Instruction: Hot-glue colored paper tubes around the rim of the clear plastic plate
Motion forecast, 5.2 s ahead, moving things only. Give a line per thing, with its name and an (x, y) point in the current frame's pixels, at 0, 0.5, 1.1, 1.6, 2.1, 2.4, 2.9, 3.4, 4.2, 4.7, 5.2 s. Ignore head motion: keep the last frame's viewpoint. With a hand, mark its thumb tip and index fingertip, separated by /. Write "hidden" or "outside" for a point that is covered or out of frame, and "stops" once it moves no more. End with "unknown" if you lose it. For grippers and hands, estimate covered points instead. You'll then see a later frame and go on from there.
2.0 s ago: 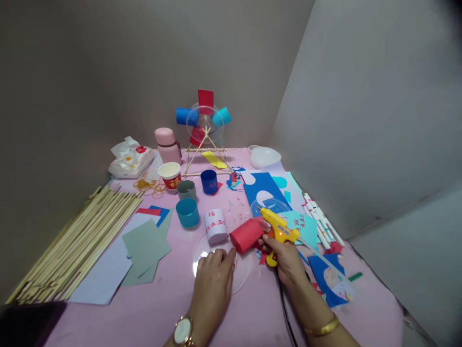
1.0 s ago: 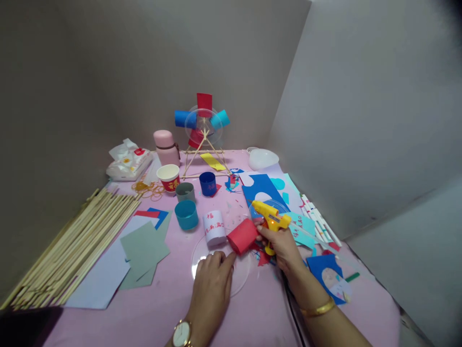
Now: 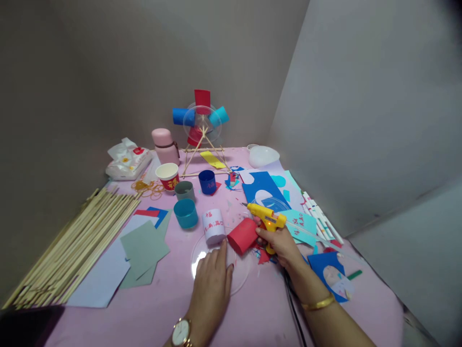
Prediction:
left hand: (228, 264)/(228, 241) (229, 264)/(232, 244) (230, 264)/(233, 246) (230, 265)/(232, 246) (230, 265)/(233, 251) (229, 264)/(233, 249) (230, 264)/(234, 248) (229, 264)/(234, 247) (229, 264)/(234, 247) (230, 264)/(235, 250) (230, 264)/(233, 255)

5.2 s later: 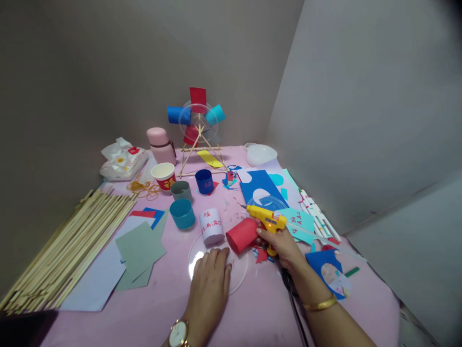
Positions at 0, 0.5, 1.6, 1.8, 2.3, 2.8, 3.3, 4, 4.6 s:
left hand: (227, 264)/(231, 255) (215, 241)/(222, 229) (223, 239)/(229, 232) (220, 239)/(229, 232) (223, 236)/(230, 233) stops

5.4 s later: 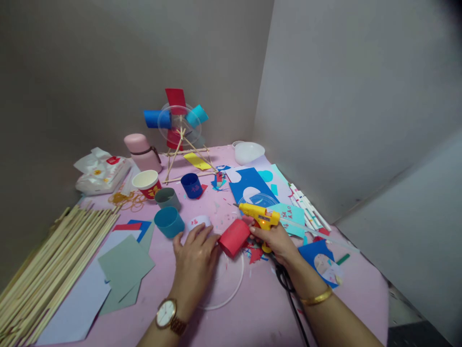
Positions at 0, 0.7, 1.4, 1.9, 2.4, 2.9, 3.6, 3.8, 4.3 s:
yellow hot glue gun: (263, 217) (264, 216) (306, 254) (310, 276) (304, 292) (291, 298) (284, 292) stops
turquoise paper tube: (169, 223) (169, 223) (169, 223) (156, 233) (184, 284) (190, 280) (185, 276) stops
left hand: (216, 242)/(221, 238) (213, 251)/(212, 232) (163, 244)/(159, 226) (147, 256)/(153, 250) (163, 337)/(168, 322) (172, 327)/(178, 313) (166, 317)/(171, 306) (166, 316)/(171, 305) (168, 313)/(170, 298)
right hand: (248, 228)/(252, 225) (250, 227)/(253, 224) (286, 262)/(287, 254) (290, 289)/(289, 280) (285, 305)/(284, 293) (274, 312)/(274, 306) (267, 307)/(269, 306) stops

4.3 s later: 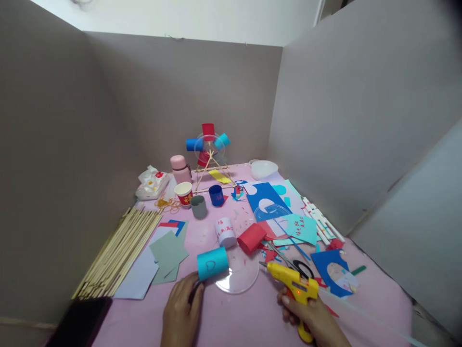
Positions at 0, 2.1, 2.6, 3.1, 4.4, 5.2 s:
grey-green paper tube: (199, 206) (234, 282) (236, 284) (239, 288) stops
left hand: (202, 286)/(203, 276) (233, 328)/(237, 304) unknown

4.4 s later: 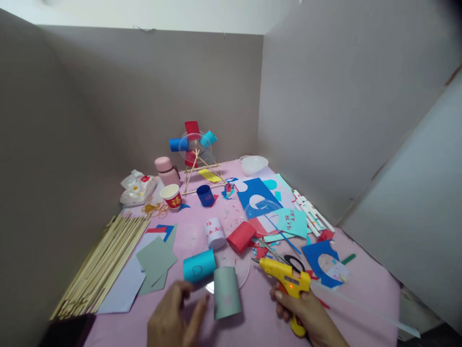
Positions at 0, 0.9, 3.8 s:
yellow hot glue gun: (288, 280) (288, 279) (302, 275)
dark blue paper tube: (205, 196) (205, 190) (270, 268)
left hand: (200, 280)/(192, 279) (202, 188)/(200, 187) (193, 277)/(192, 278)
right hand: (274, 290)/(275, 291) (272, 287)/(272, 292) (278, 272)/(290, 274)

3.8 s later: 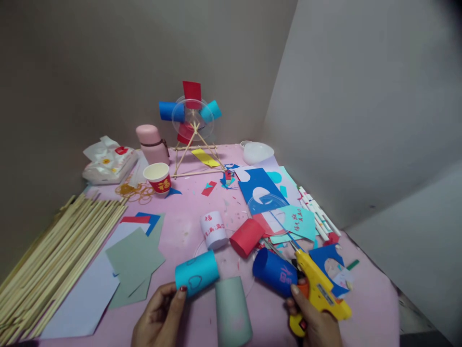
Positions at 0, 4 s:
yellow hot glue gun: (318, 287) (318, 310)
turquoise paper tube: (197, 273) (178, 269)
dark blue paper tube: (275, 272) (269, 297)
left hand: (187, 289)/(183, 286) (252, 308)/(234, 275)
right hand: (292, 283)/(299, 282) (293, 316)/(295, 304)

